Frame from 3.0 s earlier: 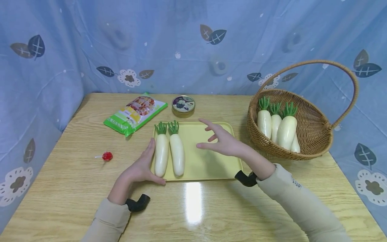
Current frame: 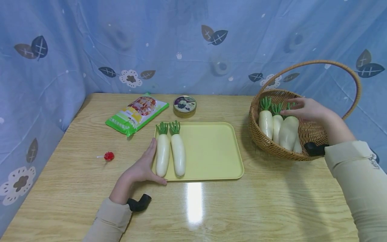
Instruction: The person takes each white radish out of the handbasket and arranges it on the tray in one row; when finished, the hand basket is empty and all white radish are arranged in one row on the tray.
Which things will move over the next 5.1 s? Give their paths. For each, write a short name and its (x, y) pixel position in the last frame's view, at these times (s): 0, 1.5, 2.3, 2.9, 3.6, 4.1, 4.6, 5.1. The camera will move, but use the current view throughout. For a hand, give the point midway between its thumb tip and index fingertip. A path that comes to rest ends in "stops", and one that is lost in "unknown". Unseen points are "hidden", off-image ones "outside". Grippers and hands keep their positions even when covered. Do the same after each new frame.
white radish with green top: (289, 130) (289, 131) (291, 129) (292, 125) (292, 124) (294, 124) (291, 125) (284, 129)
right hand: (287, 106) (285, 123) (287, 119) (286, 114) (287, 111) (290, 109) (289, 110) (283, 113)

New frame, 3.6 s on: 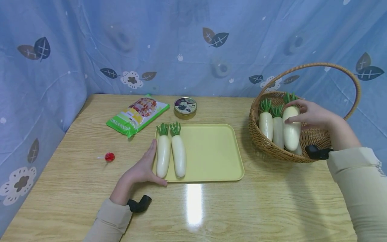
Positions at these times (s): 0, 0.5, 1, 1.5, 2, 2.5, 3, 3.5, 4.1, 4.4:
white radish with green top: (292, 126) (294, 126) (291, 127) (284, 131) (270, 135) (255, 140) (242, 144) (227, 147) (213, 147) (207, 150)
right hand: (287, 113) (290, 111) (289, 112) (283, 114) (269, 118) (252, 123) (238, 128) (224, 133) (211, 135) (205, 137)

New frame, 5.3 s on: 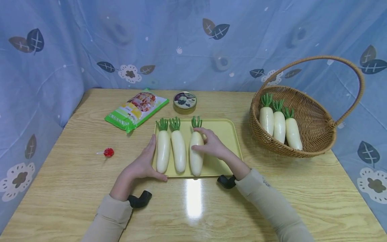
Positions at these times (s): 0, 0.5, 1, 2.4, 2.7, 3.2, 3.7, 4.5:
right hand: (194, 138) (188, 140) (186, 139) (191, 135) (196, 134) (207, 130) (223, 123) (258, 108)

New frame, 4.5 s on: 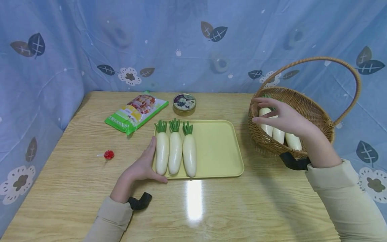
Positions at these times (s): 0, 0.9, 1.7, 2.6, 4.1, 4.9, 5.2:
white radish with green top: (292, 136) (292, 136) (292, 136) (292, 136) (292, 129) (293, 120) (293, 118)
right hand: (256, 109) (280, 101) (288, 106) (288, 119) (289, 120) (291, 110) (290, 107)

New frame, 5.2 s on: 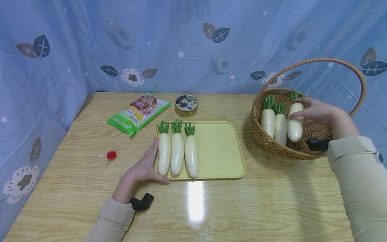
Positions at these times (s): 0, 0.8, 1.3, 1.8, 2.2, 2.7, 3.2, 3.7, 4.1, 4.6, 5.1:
white radish with green top: (296, 120) (289, 120) (284, 127) (272, 132) (260, 137) (243, 144) (226, 148) (215, 152) (208, 152) (205, 153) (205, 153)
right hand: (293, 108) (288, 106) (283, 112) (270, 117) (256, 123) (238, 130) (221, 137) (210, 141) (204, 143) (200, 142) (200, 142)

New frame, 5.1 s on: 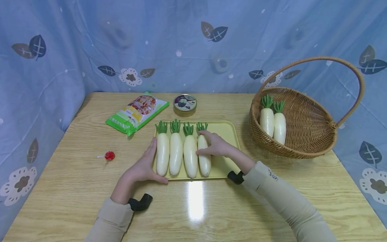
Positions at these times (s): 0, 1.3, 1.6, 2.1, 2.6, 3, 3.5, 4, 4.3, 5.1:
right hand: (198, 141) (205, 137) (208, 134) (218, 129) (234, 121) (251, 115) (265, 111) (272, 106) (273, 104) (278, 105)

